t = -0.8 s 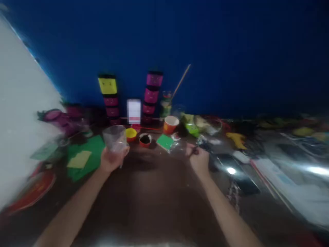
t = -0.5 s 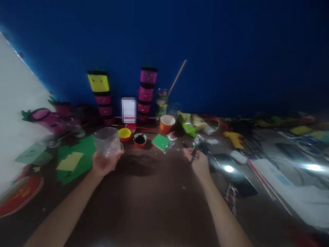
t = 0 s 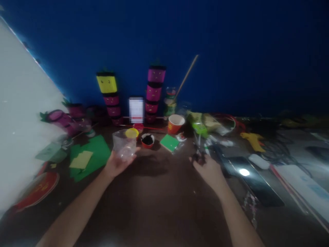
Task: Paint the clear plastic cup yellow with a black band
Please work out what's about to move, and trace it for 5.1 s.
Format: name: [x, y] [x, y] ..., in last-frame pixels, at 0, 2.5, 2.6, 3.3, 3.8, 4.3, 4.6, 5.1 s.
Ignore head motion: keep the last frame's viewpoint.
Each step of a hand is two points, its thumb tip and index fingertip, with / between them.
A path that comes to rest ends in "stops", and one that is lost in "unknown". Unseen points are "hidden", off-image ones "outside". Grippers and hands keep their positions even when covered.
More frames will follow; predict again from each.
clear plastic cup: [125, 145] [133, 170] [135, 167] [154, 174] [202, 94] [193, 92] [194, 92] [198, 90]
left hand: [114, 148]/[130, 140] [122, 158]/[136, 148] [123, 156]/[138, 147] [144, 171]/[157, 169] [146, 163]/[162, 169] [149, 171]/[164, 173] [147, 171]/[163, 172] [146, 171]/[162, 171]
right hand: [191, 159]/[196, 160] [179, 159]/[177, 155] [179, 159]/[177, 155] [157, 194]/[158, 164] [202, 92]/[215, 83] [190, 96]/[193, 83] [191, 95]/[193, 82] [195, 94]/[198, 79]

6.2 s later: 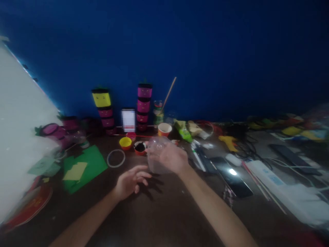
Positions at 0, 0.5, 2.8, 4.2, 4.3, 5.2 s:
clear plastic cup: [159, 154] [143, 174] [134, 164] [129, 159] [128, 159] [133, 160]
long red paintbrush: [144, 137] [144, 137] [174, 170] [163, 153] [162, 154] [172, 150]
left hand: [136, 171]/[147, 168] [142, 182]/[138, 164] [132, 163]/[134, 160] [127, 159]/[126, 155] [127, 159]/[126, 155] [133, 161]/[130, 157]
right hand: [169, 143]/[154, 140] [154, 166]/[152, 165] [160, 199]/[151, 177] [154, 152]/[151, 151] [154, 152]/[151, 151] [174, 150]/[175, 150]

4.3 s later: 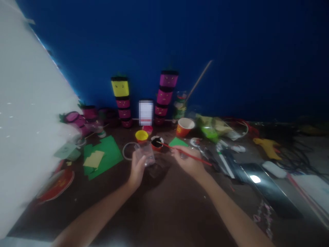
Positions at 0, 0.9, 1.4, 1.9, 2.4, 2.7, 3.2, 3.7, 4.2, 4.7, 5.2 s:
clear plastic cup: [145, 154] [150, 156] stops
long red paintbrush: [185, 153] [200, 150] [200, 166] [199, 167] [203, 165] [200, 166] [199, 164] [198, 168] [201, 166] [204, 165] [204, 165]
left hand: [145, 155]/[143, 150] [150, 157]/[146, 152] [155, 160]/[150, 151] [155, 161]/[150, 152] [155, 160]/[150, 152] [155, 160]/[150, 152] [154, 160]/[149, 152] stops
right hand: [175, 150]/[171, 149] [203, 150]/[204, 151] [195, 162]/[193, 163] [192, 162]/[191, 163] [197, 161]/[195, 161] [195, 162]/[194, 163] [196, 160]/[194, 161] [193, 164]/[190, 166] [196, 161]/[193, 162] stops

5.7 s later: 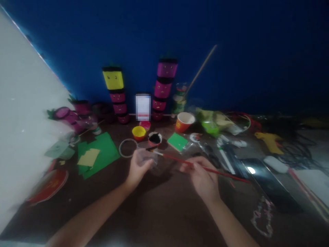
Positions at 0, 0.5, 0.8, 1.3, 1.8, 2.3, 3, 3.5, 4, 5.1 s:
clear plastic cup: [148, 157] [148, 157] [148, 157] [148, 155] [150, 158] [149, 158] [149, 159] [148, 159] [140, 152] [142, 152]
long red paintbrush: [198, 166] [197, 166] [198, 164] [202, 162] [202, 163] [203, 162] [201, 163] [202, 163] [198, 155] [197, 150]
left hand: [152, 159]/[146, 151] [153, 159]/[147, 151] [152, 159]/[146, 151] [150, 158]/[146, 151] [149, 159]/[150, 152] [147, 158]/[149, 152] [145, 159]/[150, 153] [145, 159]/[150, 153] [135, 150]/[142, 147] [135, 149]/[146, 148]
right hand: [194, 161]/[192, 163] [190, 161]/[188, 162] [192, 160]/[190, 161] [196, 156]/[195, 157] [197, 158]/[196, 160] [198, 157]/[197, 158] [197, 158]/[195, 160] [197, 158]/[196, 159] [199, 150]/[196, 152] [191, 144]/[190, 145]

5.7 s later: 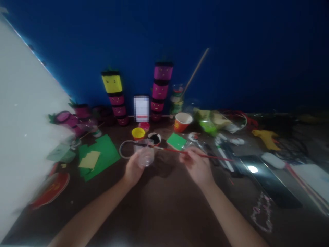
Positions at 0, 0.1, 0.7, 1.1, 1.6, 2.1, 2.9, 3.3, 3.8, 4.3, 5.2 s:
left hand: [136, 150]/[146, 148] [138, 151]/[146, 148] [138, 151]/[146, 149] [139, 152]/[146, 148] [140, 153]/[146, 149] [140, 153]/[145, 149] [139, 153]/[146, 149] [138, 152]/[146, 148] [137, 152]/[146, 150] [136, 150]/[150, 155] [133, 150]/[148, 153]
right hand: [188, 150]/[187, 151] [187, 150]/[186, 152] [187, 151]/[186, 152] [188, 150]/[189, 152] [188, 151]/[188, 152] [187, 151]/[187, 152] [187, 151]/[188, 152] [188, 150]/[189, 152] [187, 150]/[188, 152] [190, 155]/[189, 154] [195, 153]/[195, 152]

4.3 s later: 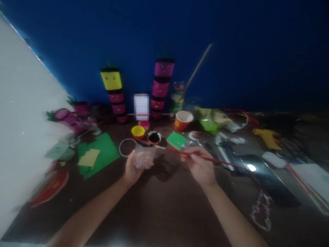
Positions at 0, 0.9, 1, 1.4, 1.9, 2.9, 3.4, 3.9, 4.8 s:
long red paintbrush: [196, 156] [198, 154] [196, 154] [193, 158] [192, 157] [185, 152] [185, 151] [187, 150] [189, 152]
right hand: [190, 155]/[189, 153] [195, 152]/[195, 151] [193, 153]/[192, 151] [186, 156]/[185, 154] [185, 155]/[185, 154] [184, 150]/[183, 152] [184, 148]/[184, 150] [186, 147]/[186, 148] [176, 145]/[173, 145]

